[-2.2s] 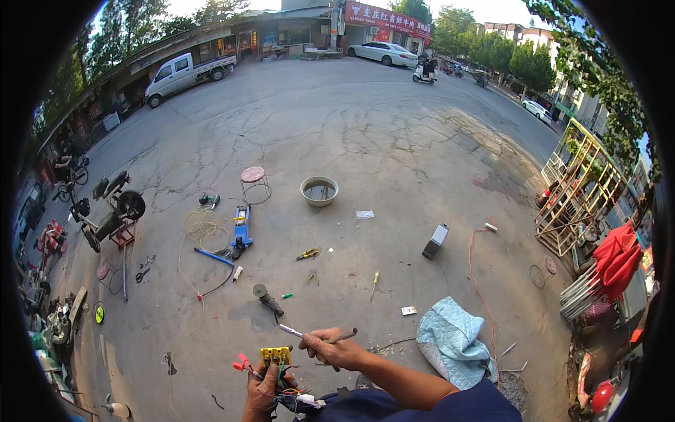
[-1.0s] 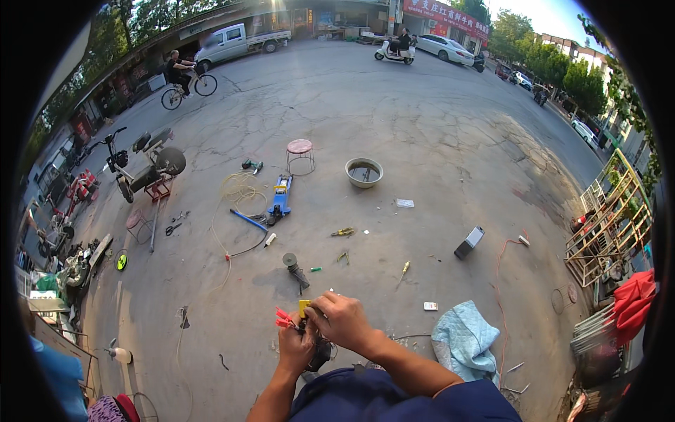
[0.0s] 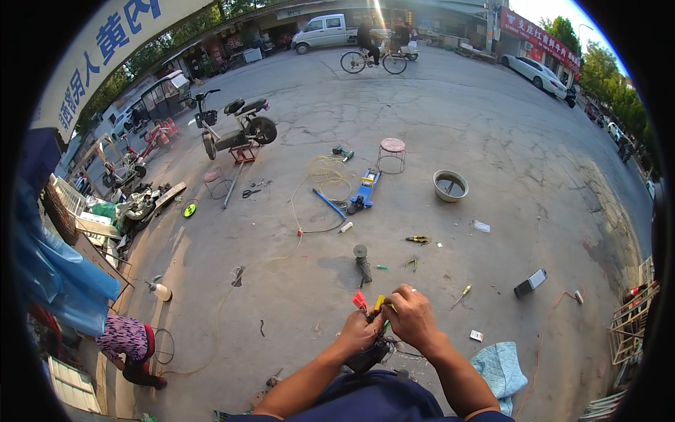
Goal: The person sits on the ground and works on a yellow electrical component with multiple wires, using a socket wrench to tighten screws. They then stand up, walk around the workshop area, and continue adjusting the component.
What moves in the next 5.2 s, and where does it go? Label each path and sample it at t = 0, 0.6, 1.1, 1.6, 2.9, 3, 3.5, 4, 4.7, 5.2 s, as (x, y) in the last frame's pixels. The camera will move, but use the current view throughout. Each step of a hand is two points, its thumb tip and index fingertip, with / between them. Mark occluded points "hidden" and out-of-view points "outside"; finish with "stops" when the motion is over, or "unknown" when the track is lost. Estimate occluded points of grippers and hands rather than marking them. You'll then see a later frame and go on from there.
yellow terminal block with wires and black controller: (378, 306) (380, 309) (383, 311) (385, 310) (395, 311) (394, 309) (390, 302) (392, 298) (393, 294) (387, 298)
Y-shaped socket wrench with green center: hidden (397, 302) (399, 293) (407, 288) (423, 295) (425, 294) (415, 307) (403, 321) (416, 287) (407, 307)
left hand: (386, 312)/(385, 319) (381, 316)/(379, 318) (387, 323)/(385, 314) (390, 323)/(389, 312) (397, 323)/(397, 320) (395, 321)/(396, 319) (393, 312)/(397, 309) (393, 308)/(398, 315) (393, 303)/(395, 305) (385, 307)/(389, 314)
right hand: (387, 307)/(390, 304) (396, 318)/(397, 314) (391, 317)/(398, 315) (394, 317)/(402, 313) (405, 317)/(414, 314) (405, 317)/(414, 315) (400, 305)/(408, 304) (404, 308)/(414, 303) (401, 302)/(410, 297) (396, 307)/(407, 305)

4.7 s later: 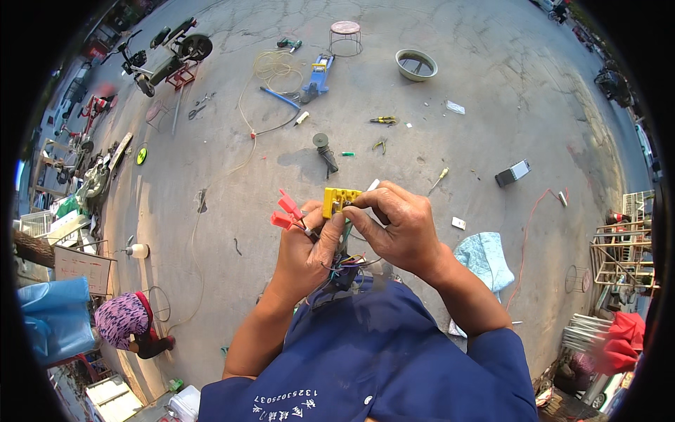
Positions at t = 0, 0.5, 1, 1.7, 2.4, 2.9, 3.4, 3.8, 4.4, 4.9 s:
yellow terminal block with wires and black controller: (340, 203) (333, 208) (340, 212) (341, 200) (335, 199) (334, 219) (321, 214) (289, 212) (229, 214) (193, 213)
Y-shaped socket wrench with green center: (370, 190) (363, 219) (355, 246) hidden hidden (343, 257) (336, 249) (299, 238) (233, 235) (200, 226)
left hand: (341, 216)/(346, 216) (334, 219)/(342, 226) (340, 221)/(348, 228) (342, 207)/(351, 218) (337, 206)/(344, 217) (333, 228)/(336, 237) (315, 218)/(320, 232) (288, 216)/(300, 225) (230, 218)/(242, 228) (193, 216)/(207, 220)
right hand: (351, 213)/(363, 206) (347, 221)/(362, 216) (355, 229)/(368, 218) (352, 211)/(367, 208) (346, 208)/(361, 205) (353, 237)/(354, 229) (329, 226)/(346, 219) (299, 224)/(301, 214) (233, 219)/(241, 214) (198, 218)/(199, 209)

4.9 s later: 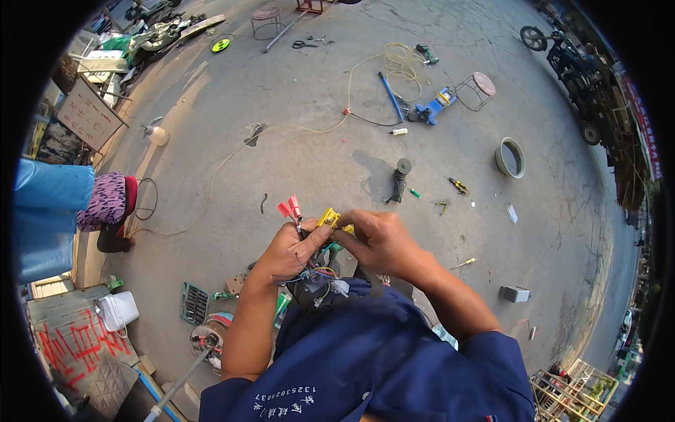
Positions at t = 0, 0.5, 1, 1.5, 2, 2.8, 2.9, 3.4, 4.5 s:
yellow terminal block with wires and black controller: (330, 220) (304, 177) (254, 245) (250, 382) (303, 420) (308, 380) (302, 374) (295, 370) outside
Y-shaped socket wrench with green center: (336, 248) (320, 196) (278, 242) (262, 375) (304, 408) (299, 369) (293, 364) (286, 360) (288, 405)
left hand: (330, 226)/(336, 236) (298, 182)/(310, 195) (245, 252)/(260, 247) (250, 392)/(255, 381) outside/(306, 414) (309, 389)/(313, 377) (303, 383)/(307, 371) (295, 377)/(299, 366) outside/(289, 420)
right hand: (341, 238)/(345, 226) (333, 174)/(329, 167) (307, 141)/(298, 167) (289, 251)/(289, 255) (256, 321)/(262, 321) (216, 331)/(226, 329) (212, 332)/(221, 329) (203, 338)/(210, 331) (263, 398)/(272, 398)

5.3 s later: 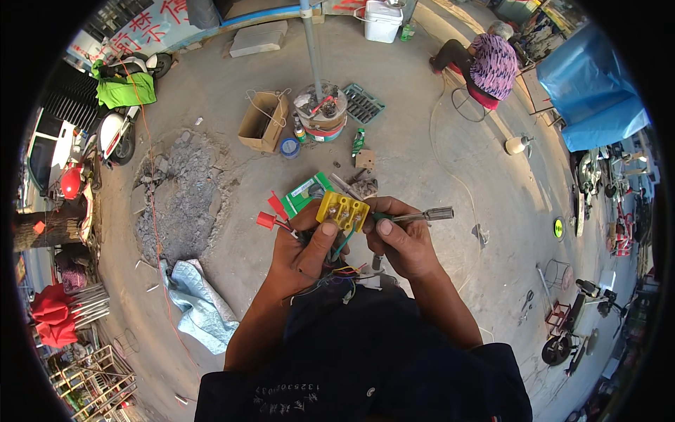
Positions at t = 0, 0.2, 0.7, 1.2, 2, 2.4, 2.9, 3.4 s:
yellow terminal block with wires and black controller: (343, 214) (424, 233) (483, 282) (490, 290) (482, 284) stops
Y-shaped socket wrench with green center: (376, 219) (449, 246) (494, 291) (494, 303) (485, 300) stops
left hand: (331, 222)/(344, 205) (415, 242)/(418, 231) (477, 270)/(471, 273) (470, 293)/(474, 271) (449, 279)/(457, 253) (446, 282)/(463, 257) (446, 283)/(467, 265) (445, 293)/(459, 257)
right hand: (381, 222)/(365, 208) (435, 254)/(430, 237) (487, 292)/(482, 284) (487, 297)/(486, 291) (480, 291)/(478, 287) stops

